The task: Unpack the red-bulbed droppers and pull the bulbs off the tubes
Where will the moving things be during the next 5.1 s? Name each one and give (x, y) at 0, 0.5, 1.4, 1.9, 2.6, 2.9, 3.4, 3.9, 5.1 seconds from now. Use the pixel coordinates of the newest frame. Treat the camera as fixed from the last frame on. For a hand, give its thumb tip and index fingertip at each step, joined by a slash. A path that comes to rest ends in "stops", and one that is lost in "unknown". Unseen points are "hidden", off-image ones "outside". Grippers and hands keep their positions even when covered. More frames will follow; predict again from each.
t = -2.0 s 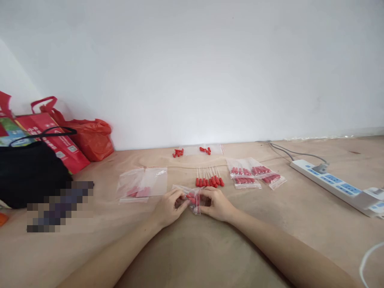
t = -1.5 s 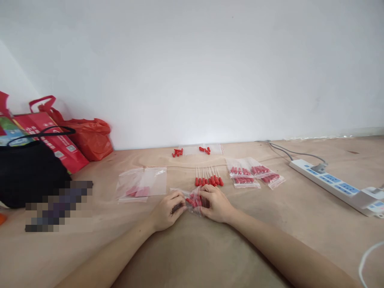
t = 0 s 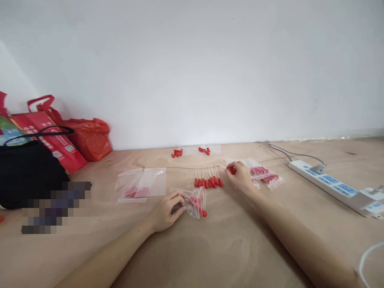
red-bulbed dropper: (230, 170) (223, 178) (223, 177) (223, 177) (223, 177) (223, 177) (223, 177) (223, 177) hidden
bunch of red-bulbed droppers: (196, 203) (195, 203) (195, 203) (195, 199) (200, 201) (202, 203) (204, 204) (206, 203) (222, 174)
left hand: (184, 207)/(183, 210) (184, 207)/(183, 210) (185, 207)/(184, 210) (184, 207)/(184, 209) (184, 206)/(183, 209) (185, 212)/(186, 208) (185, 213)/(186, 208) (185, 214)/(186, 207) (195, 219)/(205, 211)
right hand: (228, 170)/(228, 169) (221, 176)/(222, 176) (208, 213)/(205, 205) (202, 203)/(197, 200) (203, 202)/(200, 197) (202, 213)/(200, 204) (204, 214)/(201, 203) (207, 211)/(204, 202) (221, 175)/(220, 171)

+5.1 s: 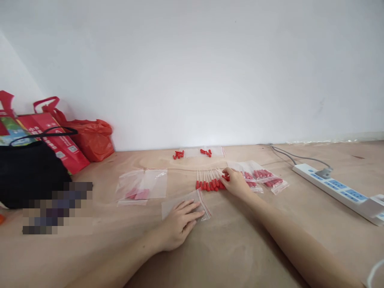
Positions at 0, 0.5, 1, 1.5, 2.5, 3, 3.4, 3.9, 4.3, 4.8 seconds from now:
clear zip bag: (187, 208) (186, 215) (144, 174) (128, 187) (128, 187) (128, 187) (128, 187) (125, 185) (120, 190) (120, 190)
clear zip bag: (133, 190) (133, 190) (133, 190) (134, 194) (152, 227) (173, 160) (187, 182) (186, 182) (186, 181) (181, 188)
empty clear zip bag: (154, 183) (154, 183) (154, 183) (154, 183) (154, 183) (154, 183) (154, 183) (146, 184) (141, 188) (141, 188)
left hand: (197, 223)/(207, 215) (180, 205)/(179, 198) (145, 174)/(146, 169) (129, 195)/(129, 195) (155, 225)/(149, 237) (172, 158)/(172, 160) (180, 196)/(182, 184) (141, 201)/(148, 194) (185, 195)/(186, 191) (184, 201)/(182, 207)
right hand: (224, 178)/(222, 174) (217, 179)/(218, 177) (215, 182)/(216, 182) (215, 183)/(215, 184) (213, 187)/(212, 188) (211, 191)/(208, 190) (208, 194)/(206, 194) (209, 194)/(206, 195) (209, 194)/(207, 195) (204, 200)/(201, 199)

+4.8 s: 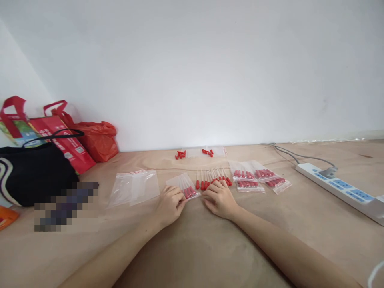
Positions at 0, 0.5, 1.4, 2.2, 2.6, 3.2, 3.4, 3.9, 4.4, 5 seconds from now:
clear zip bag: (182, 187) (185, 193) (184, 199) (192, 210) (194, 206) (194, 205) (194, 205) (195, 206) (196, 205) (195, 211)
bunch of red-bulbed droppers: hidden hidden hidden hidden hidden (199, 204) (199, 203) (202, 204) (207, 201) (232, 164)
left hand: (186, 200)/(183, 205) (191, 207)/(188, 211) (189, 199)/(194, 196) (185, 217)/(191, 202) (188, 209)/(191, 202) (188, 207)/(190, 204) (188, 207)/(190, 204) (188, 207)/(190, 203) (187, 207)/(189, 203) (184, 214)/(188, 205)
right hand: (205, 199)/(203, 198) (199, 203)/(200, 205) (197, 209)/(196, 214) (207, 204)/(200, 202) (205, 220)/(197, 201) (201, 212)/(195, 203) (200, 206)/(198, 205) (200, 209)/(195, 204) (205, 209)/(199, 202) (228, 168)/(226, 166)

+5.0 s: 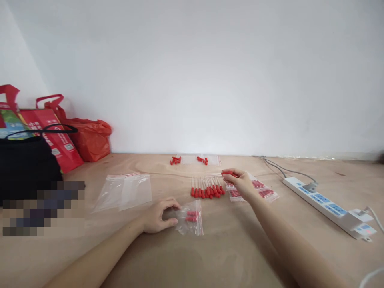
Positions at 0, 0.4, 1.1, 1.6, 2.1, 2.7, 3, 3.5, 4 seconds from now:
bunch of red-bulbed droppers: (227, 174) (205, 187) (209, 191) hidden hidden hidden hidden hidden hidden
bunch of red-bulbed droppers: (190, 217) (190, 218) (190, 217) (190, 218) (190, 218) (190, 218) (190, 218) (192, 219) (203, 216)
left hand: (177, 221)/(181, 212) (175, 222)/(181, 213) (179, 216)/(181, 211) (188, 189)/(186, 185) (196, 194)/(193, 186) (202, 199)/(199, 184) (185, 202)/(185, 197) (181, 221)/(187, 213) (182, 224)/(189, 208)
right hand: (222, 177)/(221, 174) (204, 187)/(199, 186) (210, 191)/(208, 192) (203, 195)/(205, 191) (205, 185)/(206, 189) (206, 188)/(208, 193) (207, 203)/(207, 205) (194, 232)/(194, 219) (207, 222)/(204, 216)

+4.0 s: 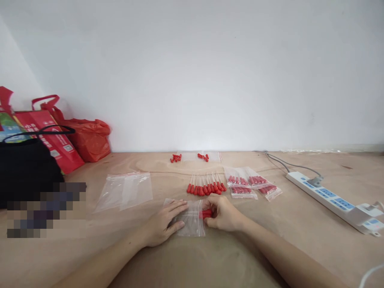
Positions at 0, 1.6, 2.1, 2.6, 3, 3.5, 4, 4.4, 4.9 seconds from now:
clear zip bag: (187, 218) (128, 196) (123, 195) stops
clear zip bag: (238, 177) (238, 177) (241, 176) (238, 175) (240, 166) (187, 224) (184, 229) stops
bunch of red-bulbed droppers: (204, 214) (209, 185) hidden hidden hidden hidden hidden hidden hidden
left hand: (183, 223)/(190, 206) (124, 190)/(118, 184) (180, 195)/(180, 184) (193, 200)/(195, 183) (189, 194)/(189, 182) (186, 197)/(188, 191) (196, 214)/(204, 210) (201, 214)/(204, 219) (201, 216)/(206, 219)
right hand: (208, 220)/(205, 213) (207, 183)/(205, 183) (235, 187)/(232, 183) (233, 185)/(231, 180) (254, 161)/(251, 162) (199, 201)/(200, 206) (202, 223)/(200, 208) (201, 225)/(201, 206) (207, 222)/(202, 206)

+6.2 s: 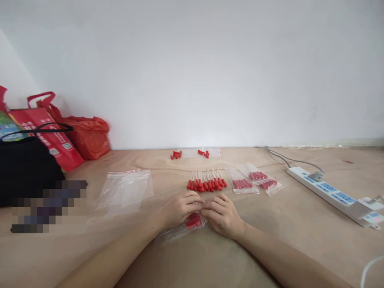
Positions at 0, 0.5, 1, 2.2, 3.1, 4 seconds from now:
clear zip bag: (184, 225) (184, 226) (183, 228) (187, 217) (192, 220) (191, 218)
bunch of red-bulbed droppers: hidden hidden hidden hidden (206, 211) (225, 178)
left hand: (197, 209)/(205, 210) (195, 208)/(198, 214) (194, 210)/(192, 217) (189, 229)/(195, 205) (188, 229)/(194, 207) (186, 213)/(191, 200)
right hand: (207, 213)/(201, 214) (205, 215)/(199, 215) (203, 215)/(205, 220) (199, 230)/(199, 214) (208, 226)/(205, 213) (230, 177)/(232, 175)

